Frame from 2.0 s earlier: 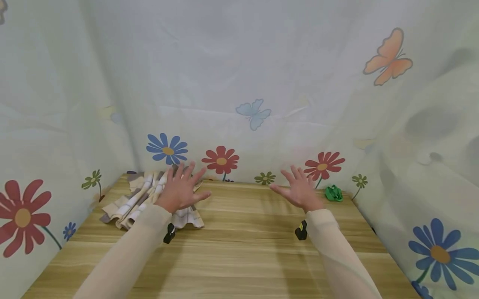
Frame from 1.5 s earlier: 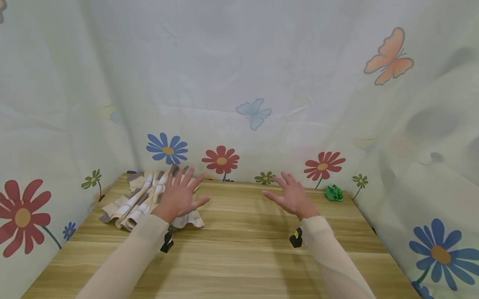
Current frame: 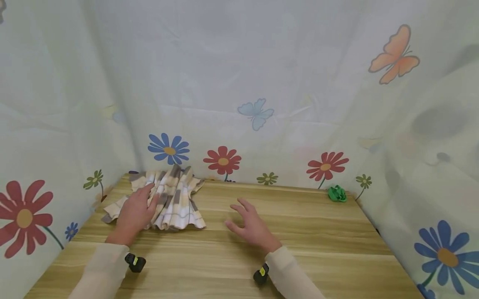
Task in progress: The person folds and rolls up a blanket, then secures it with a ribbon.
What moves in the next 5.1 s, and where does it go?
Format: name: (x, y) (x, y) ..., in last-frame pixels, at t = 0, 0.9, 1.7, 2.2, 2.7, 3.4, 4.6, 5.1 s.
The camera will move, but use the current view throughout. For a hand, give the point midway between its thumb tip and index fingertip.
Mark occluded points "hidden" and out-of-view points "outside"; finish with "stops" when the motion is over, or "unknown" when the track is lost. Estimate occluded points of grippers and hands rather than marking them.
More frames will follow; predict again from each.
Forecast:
beige plaid blanket: (163, 198) (163, 198) (157, 199) (159, 200) (160, 201) (163, 199) (189, 205) (198, 209)
left hand: (154, 189) (121, 195) (118, 200) (114, 207) (116, 210) (118, 207) stops
right hand: (225, 212) (203, 215) (190, 207) (190, 209) (182, 219) (184, 212) (239, 224) (268, 239)

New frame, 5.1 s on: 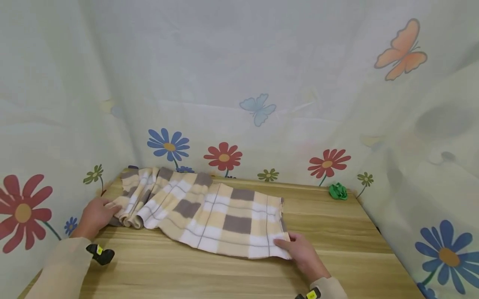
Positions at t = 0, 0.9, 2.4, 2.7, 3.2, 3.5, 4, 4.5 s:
beige plaid blanket: (201, 212) (217, 219) (228, 234) (228, 236) stops
left hand: (114, 203) (108, 211) (89, 234) (89, 236) (89, 238) (89, 238) (90, 235) (87, 229)
right hand: (269, 237) (320, 242) (360, 255) (362, 260) (363, 261) (366, 264) (368, 266) (363, 262)

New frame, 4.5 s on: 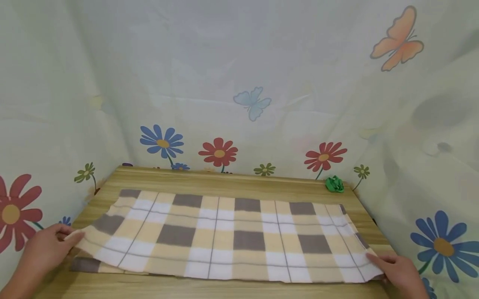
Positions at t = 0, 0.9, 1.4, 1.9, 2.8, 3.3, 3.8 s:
beige plaid blanket: (227, 236) (226, 233) (227, 220) stops
left hand: (81, 230) (95, 199) (123, 151) (146, 165) (115, 211) unknown
right hand: (359, 255) (362, 214) (337, 165) (325, 170) (341, 207) unknown

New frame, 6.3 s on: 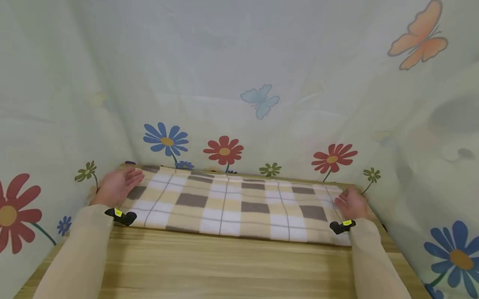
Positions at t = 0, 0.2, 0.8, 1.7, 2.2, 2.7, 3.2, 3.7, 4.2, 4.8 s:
beige plaid blanket: (234, 206) (233, 207) (234, 206) (232, 206) (232, 206) (227, 214) stops
left hand: (131, 167) (128, 180) (124, 194) (117, 192) (124, 188) (120, 192) (119, 169) (122, 178) (118, 177) (114, 195)

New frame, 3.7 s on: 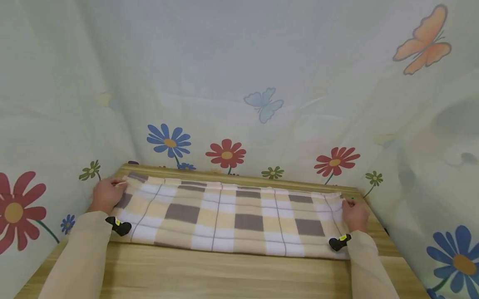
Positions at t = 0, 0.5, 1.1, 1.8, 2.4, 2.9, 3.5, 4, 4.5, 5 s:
beige plaid blanket: (230, 216) (229, 216) (229, 216) (228, 216) (228, 217) (230, 217) (234, 229) (232, 230) (230, 227) (229, 225)
left hand: (124, 181) (120, 180) (115, 198) (114, 202) (114, 201) (110, 191) (114, 183) (126, 189) (151, 208) (153, 205)
right hand: (339, 199) (342, 202) (337, 216) (334, 206) (332, 192) (345, 188) (351, 234) (347, 240) (309, 256) (302, 254)

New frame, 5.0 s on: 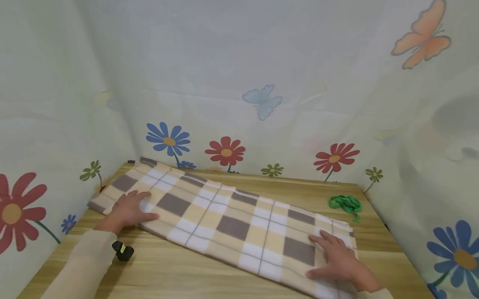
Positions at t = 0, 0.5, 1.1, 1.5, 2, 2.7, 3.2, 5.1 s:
left hand: (153, 203) (217, 223) (299, 285) (321, 293) (332, 296) (333, 287) (333, 285) (298, 237)
right hand: (302, 250) (322, 233) (334, 213) (327, 216) (327, 220) (329, 224) (329, 224) unknown

